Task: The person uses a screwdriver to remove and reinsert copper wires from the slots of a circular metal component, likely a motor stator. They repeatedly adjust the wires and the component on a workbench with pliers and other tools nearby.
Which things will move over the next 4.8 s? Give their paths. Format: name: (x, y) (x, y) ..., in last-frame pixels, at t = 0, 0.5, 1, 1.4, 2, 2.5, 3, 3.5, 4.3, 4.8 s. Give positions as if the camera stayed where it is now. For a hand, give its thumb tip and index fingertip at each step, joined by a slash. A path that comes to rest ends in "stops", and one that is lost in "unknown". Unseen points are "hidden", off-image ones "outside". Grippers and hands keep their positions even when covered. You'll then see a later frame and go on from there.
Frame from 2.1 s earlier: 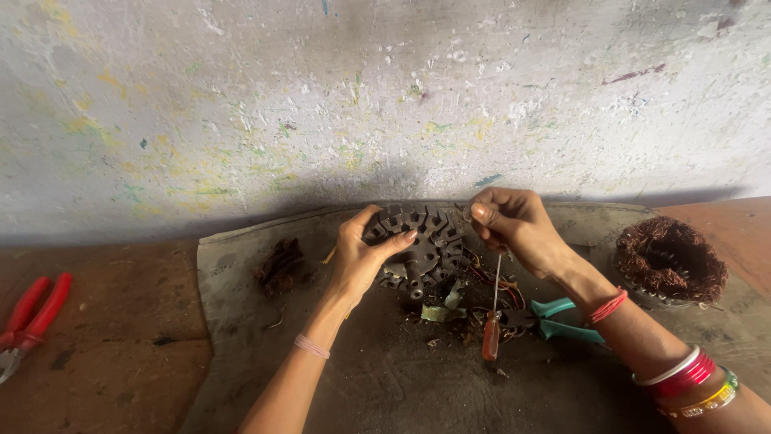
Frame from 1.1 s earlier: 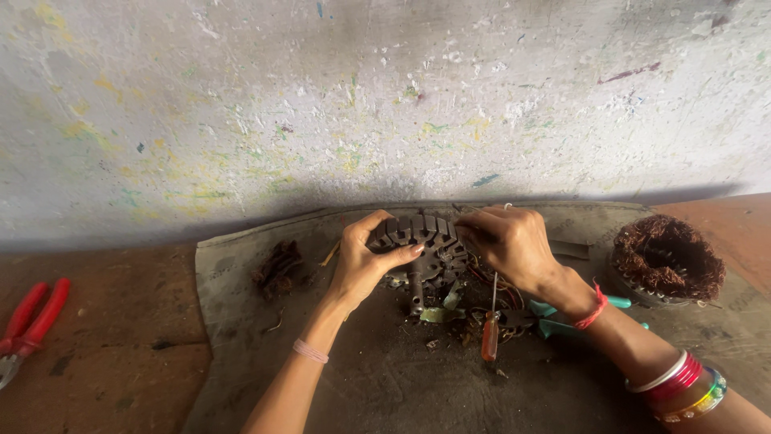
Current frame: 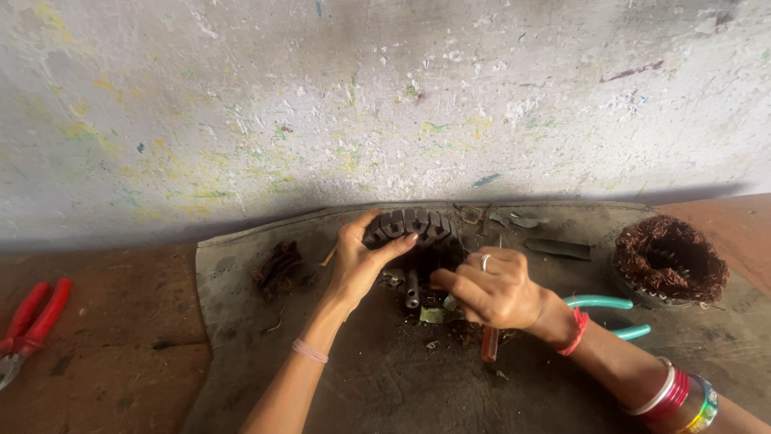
right hand: (455, 273)/(440, 273) (453, 247)/(453, 241) (471, 223)/(468, 220) (479, 241)/(471, 237) (474, 250)/(483, 246) (473, 235)/(483, 238) (481, 209)/(497, 224) (489, 191)/(475, 203) (458, 223)/(459, 243) (456, 247)/(452, 236)

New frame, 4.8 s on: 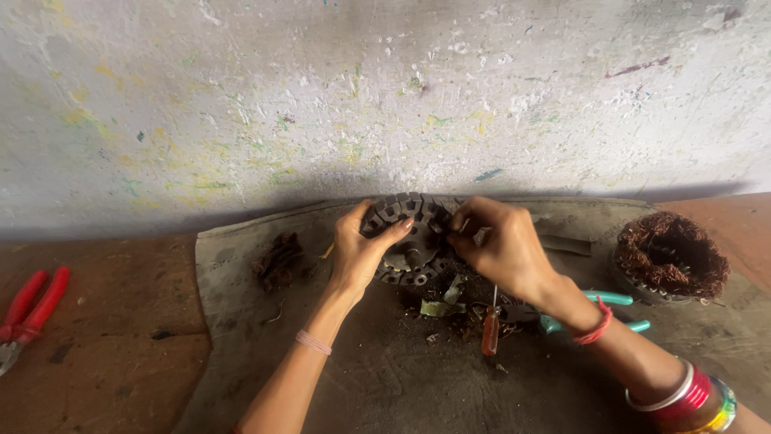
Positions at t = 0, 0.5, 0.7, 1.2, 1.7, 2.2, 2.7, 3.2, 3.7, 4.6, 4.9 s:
dark slotted metal motor stator with shaft: (410, 239) (409, 241) (405, 237) (409, 241) (419, 247) (419, 245) (408, 239) (408, 241) (416, 244) (418, 242) (426, 250)
left hand: (409, 226)/(400, 212) (411, 227)/(398, 213) (403, 223)/(391, 216) (407, 228)/(395, 217) (426, 249)/(415, 229) (422, 246)/(412, 229) (406, 228)/(395, 217) (408, 227)/(391, 206) (418, 240)/(410, 226) (422, 239)/(413, 224) (429, 256)/(419, 239)
right hand: (460, 240)/(457, 229) (456, 241)/(466, 239) (468, 231)/(477, 227) (478, 215)/(482, 213) (475, 220)/(488, 208) (476, 216)/(475, 208) (477, 212)/(473, 206) (463, 218)/(455, 231) (491, 233)/(469, 223) (467, 226)/(474, 213) (468, 225)/(471, 210)

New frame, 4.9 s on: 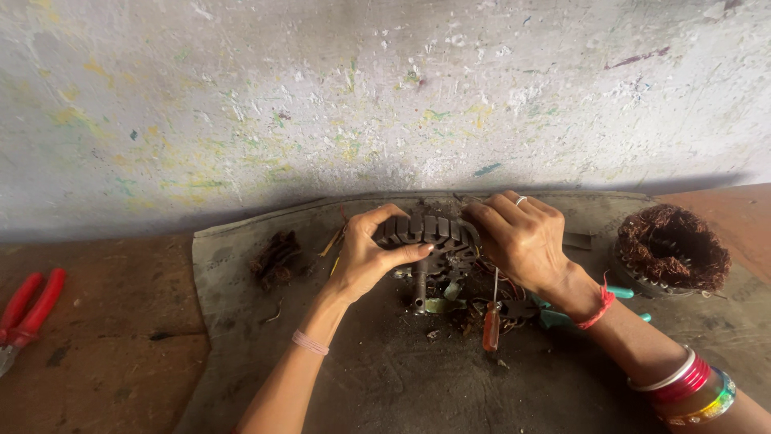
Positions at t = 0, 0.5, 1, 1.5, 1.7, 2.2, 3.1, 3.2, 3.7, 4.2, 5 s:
dark slotted metal motor stator with shaft: (424, 247) (411, 241) (411, 238) (411, 240) (412, 239) (418, 243) (420, 246) (420, 244) (417, 244) (411, 239) (410, 238)
left hand: (427, 253)/(418, 237) (411, 233)/(401, 220) (414, 230)/(401, 212) (410, 235)/(387, 208) (411, 235)/(403, 220) (421, 246)/(412, 230) (431, 251)/(419, 223) (428, 251)/(420, 228) (427, 247)/(419, 228) (417, 232)/(407, 220) (414, 231)/(406, 217)
right hand: (467, 222)/(470, 207) (489, 199)/(495, 196) (464, 219)/(459, 219) (490, 218)/(473, 205) (473, 226)/(470, 213) (473, 226)/(471, 212) (467, 226)/(469, 217) (469, 225)/(467, 215) (467, 222)/(473, 213) (470, 225)/(482, 221) (476, 211)/(473, 204)

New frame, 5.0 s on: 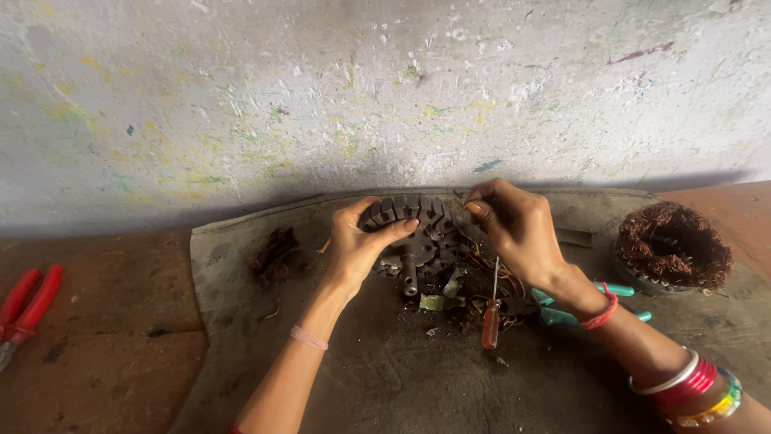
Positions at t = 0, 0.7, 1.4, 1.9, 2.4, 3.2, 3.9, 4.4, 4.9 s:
left hand: (413, 229)/(404, 215) (421, 247)/(415, 227) (422, 242)/(412, 222) (426, 245)/(417, 224) (425, 247)/(415, 230) (425, 244)/(415, 227) (425, 241)/(416, 222) (422, 233)/(412, 220) (430, 228)/(410, 213)
right hand: (475, 209)/(472, 202) (464, 221)/(469, 213) (473, 219)/(462, 218) (468, 224)/(461, 218) (479, 211)/(467, 207) (452, 246)/(456, 244) (464, 241)/(461, 237) (454, 237)/(452, 237) (458, 228)/(452, 231)

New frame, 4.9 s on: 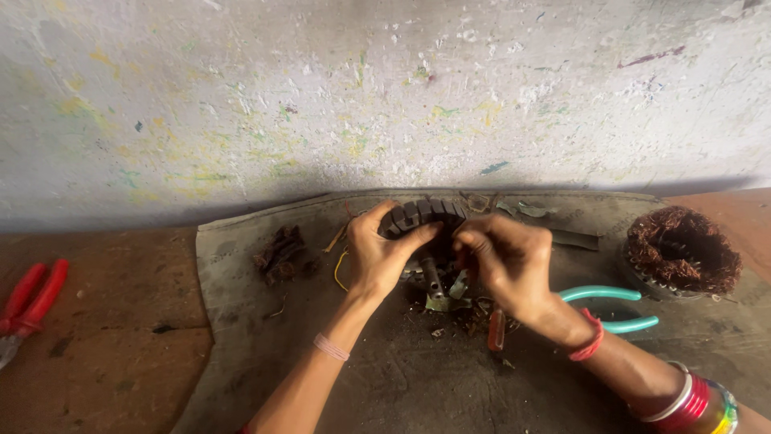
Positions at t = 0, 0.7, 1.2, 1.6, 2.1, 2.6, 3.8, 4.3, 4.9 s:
left hand: (436, 228)/(415, 213) (412, 219)/(397, 211) (423, 226)/(411, 213) (427, 234)/(419, 215) (410, 226)/(402, 215) (417, 246)/(409, 226) (416, 227)/(407, 214) (412, 228)/(401, 218) (424, 243)/(414, 222)
right hand: (464, 229)/(459, 232) (479, 237)/(472, 214) (460, 238)/(461, 230) (457, 250)/(461, 251) (462, 256)/(467, 256) (478, 215)/(471, 210) (480, 225)/(476, 232) (467, 245)/(462, 224) (477, 226)/(469, 217)

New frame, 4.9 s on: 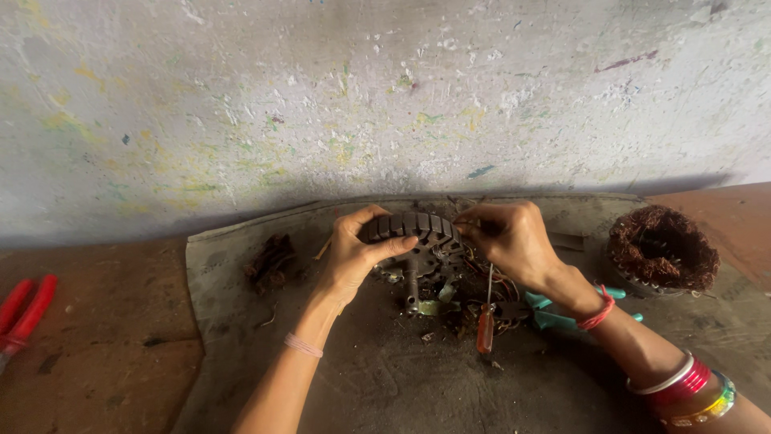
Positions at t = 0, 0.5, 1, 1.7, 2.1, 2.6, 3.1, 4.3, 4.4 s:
left hand: (412, 246)/(403, 226) (418, 251)/(407, 237) (427, 278)/(418, 255) (416, 257)/(405, 242) (411, 241)/(402, 223) (401, 229)/(389, 225) (403, 227)/(391, 222) (396, 221)/(387, 216) (398, 221)/(388, 219)
right hand: (465, 228)/(457, 220) (461, 224)/(461, 215) (459, 230)/(456, 220) (482, 206)/(473, 198) (479, 210)/(475, 205) (479, 211)/(479, 204) (483, 214)/(478, 214) (462, 221)/(461, 221) (463, 221)/(461, 215)

